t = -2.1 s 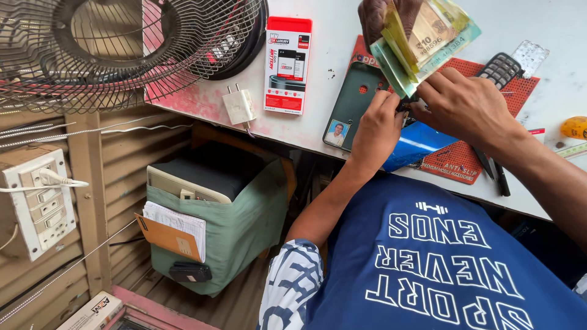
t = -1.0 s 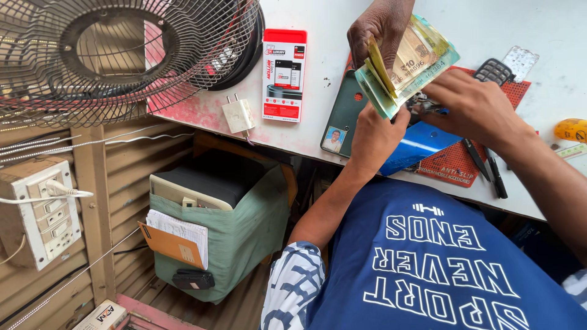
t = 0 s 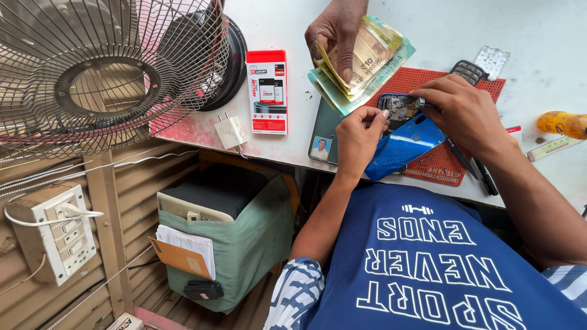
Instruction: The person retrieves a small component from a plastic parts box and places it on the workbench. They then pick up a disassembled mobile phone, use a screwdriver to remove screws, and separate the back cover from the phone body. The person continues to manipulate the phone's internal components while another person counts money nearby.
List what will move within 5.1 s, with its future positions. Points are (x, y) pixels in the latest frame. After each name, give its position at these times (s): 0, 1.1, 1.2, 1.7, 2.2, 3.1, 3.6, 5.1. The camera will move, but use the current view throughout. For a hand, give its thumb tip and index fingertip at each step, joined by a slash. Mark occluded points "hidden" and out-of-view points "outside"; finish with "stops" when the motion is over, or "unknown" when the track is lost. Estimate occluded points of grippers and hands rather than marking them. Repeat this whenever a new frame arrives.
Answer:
precision screwdriver with silver cap: (421, 103) (419, 101) (420, 99) (441, 91) hidden hidden hidden hidden
small black phone bracket: (389, 112) (394, 105) (396, 106) (333, 118) stops
left hand: (386, 111)/(383, 115) (394, 109)/(389, 110) (389, 110)/(383, 105) (323, 127)/(324, 131) (315, 128)/(313, 137) (323, 125)/(318, 113) (332, 119)/(326, 114) (410, 178)/(387, 141)
right hand: (426, 110)/(415, 94) (425, 107)/(415, 93) (425, 107)/(415, 92) (433, 94)/(430, 86) (409, 101)/(409, 100) (370, 105)/(365, 77) (412, 114)/(410, 103) (407, 117)/(421, 101)

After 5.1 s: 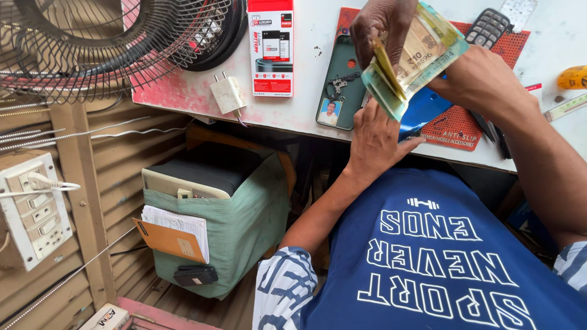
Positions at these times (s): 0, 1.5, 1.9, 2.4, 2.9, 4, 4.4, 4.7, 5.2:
blue phone back cover: (418, 110) (425, 102) (426, 102) (426, 101) (427, 97) (333, 126) (328, 94) (339, 84) (343, 84)
precision screwdriver with silver cap: hidden hidden hidden hidden (472, 44) (503, 86) (499, 87) (502, 92) (423, 115)
left hand: (422, 142)/(399, 102) (423, 142)/(404, 91) (423, 142)/(405, 98) (424, 141)/(404, 92) (429, 134)/(406, 87) (338, 117)/(339, 99) (315, 88)/(318, 82) (330, 74)/(326, 65) (337, 81)/(322, 67)
right hand: (422, 76)/(435, 59) (407, 57)/(415, 35) (413, 64)/(400, 44) (409, 59)/(416, 36) (456, 60)/(466, 51) (484, 90)/(485, 87) (479, 90)/(480, 88) (482, 95)/(483, 91) (422, 120)/(420, 106)

